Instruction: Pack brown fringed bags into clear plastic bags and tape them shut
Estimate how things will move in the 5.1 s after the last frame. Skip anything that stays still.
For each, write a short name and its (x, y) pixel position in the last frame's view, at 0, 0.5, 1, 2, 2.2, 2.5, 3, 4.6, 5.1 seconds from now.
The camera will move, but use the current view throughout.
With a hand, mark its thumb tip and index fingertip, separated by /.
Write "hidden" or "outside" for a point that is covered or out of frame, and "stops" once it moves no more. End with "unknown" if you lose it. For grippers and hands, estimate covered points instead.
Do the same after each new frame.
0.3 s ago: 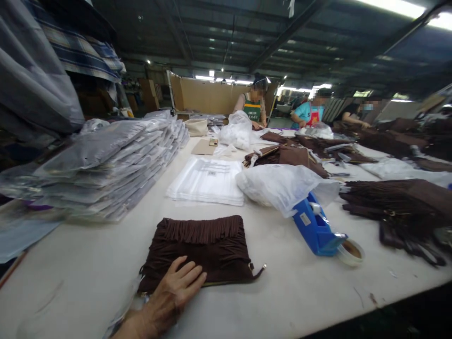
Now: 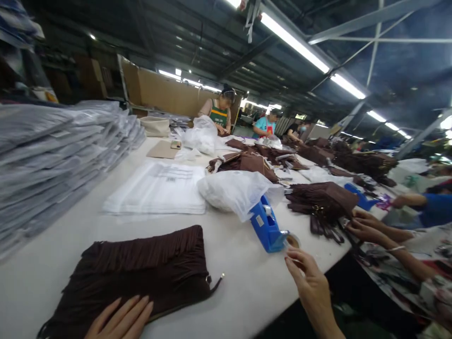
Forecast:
brown fringed bag with tag and wrapped strap: (138, 281) (138, 281) (138, 281) (136, 290) (132, 291) (135, 290) (150, 278) (159, 283) (138, 270)

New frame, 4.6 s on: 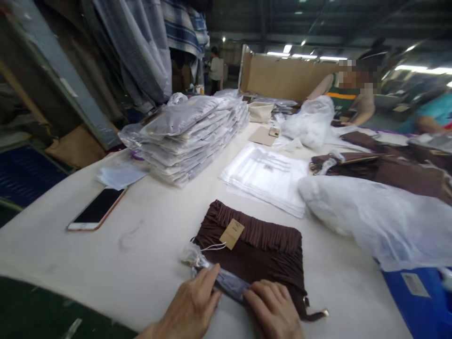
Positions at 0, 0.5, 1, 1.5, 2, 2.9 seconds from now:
brown fringed bag with tag and wrapped strap: (251, 259) (243, 240) (219, 212) stops
right hand: (255, 302)/(247, 292) (284, 237)/(275, 225) (269, 186)/(266, 182) (278, 188)/(269, 180) (287, 191)/(278, 184) (300, 209)/(301, 214)

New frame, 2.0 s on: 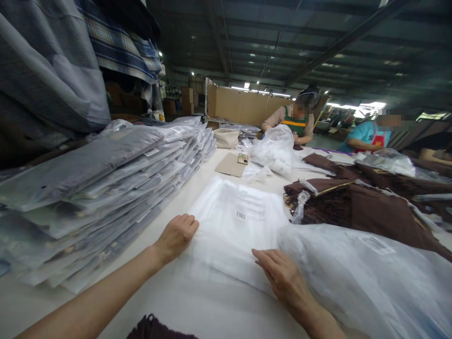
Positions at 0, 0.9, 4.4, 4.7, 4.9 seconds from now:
brown fringed bag with tag and wrapped strap: (159, 331) (159, 331) hidden outside outside
clear plastic bag with barcode: (233, 234) (222, 250) hidden outside outside
left hand: (189, 226)/(195, 233) (154, 270)/(149, 264) unknown
right hand: (264, 262)/(251, 251) (288, 310)/(291, 310) unknown

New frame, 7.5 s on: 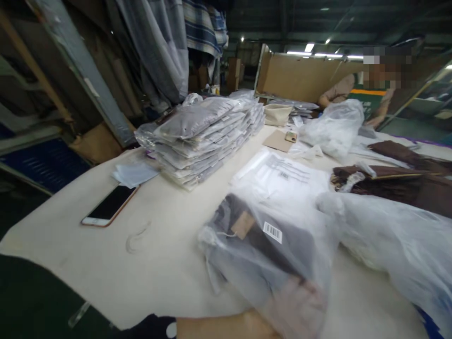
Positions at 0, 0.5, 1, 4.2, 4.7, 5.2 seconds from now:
brown fringed bag with tag and wrapped strap: (260, 250) (255, 253) (251, 250) (249, 227) (244, 232) (237, 242)
clear plastic bag with barcode: (267, 250) (259, 252) (254, 252) (244, 259) (243, 268) (225, 281)
left hand: (309, 338)/(312, 322) (200, 232)/(201, 229) (195, 226)/(199, 235) unknown

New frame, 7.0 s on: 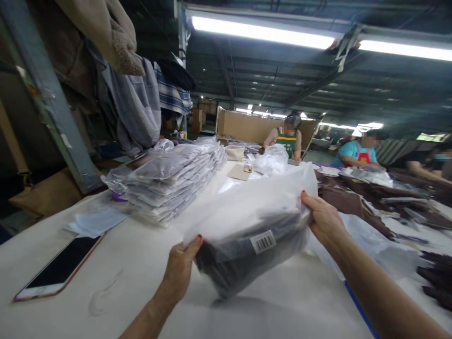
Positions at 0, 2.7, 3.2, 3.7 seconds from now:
brown fringed bag with tag and wrapped strap: (251, 250) (236, 259) stops
clear plastic bag with barcode: (251, 231) (271, 255) stops
small white sachet: hidden hidden (371, 286) (350, 322)
right hand: (297, 192)/(299, 196) (334, 250)/(336, 251) (381, 293)/(384, 305) (359, 307)/(357, 310)

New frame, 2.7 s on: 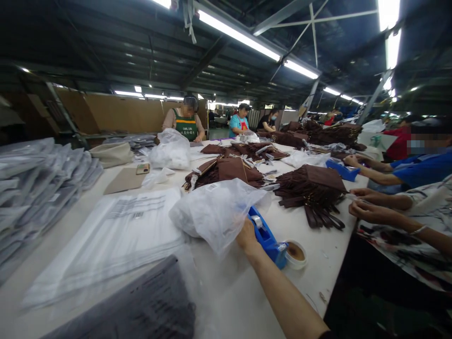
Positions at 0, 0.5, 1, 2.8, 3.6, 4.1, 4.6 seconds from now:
brown fringed bag with tag and wrapped strap: (134, 311) (134, 311) (134, 311) (134, 311) outside outside outside
clear plastic bag with barcode: (141, 306) (141, 306) (141, 306) outside outside outside outside
small white sachet: hidden (247, 243) outside hidden hidden hidden hidden
right hand: (229, 220)/(231, 219) (252, 245)/(256, 253) (217, 321)/(224, 310) outside outside outside unknown

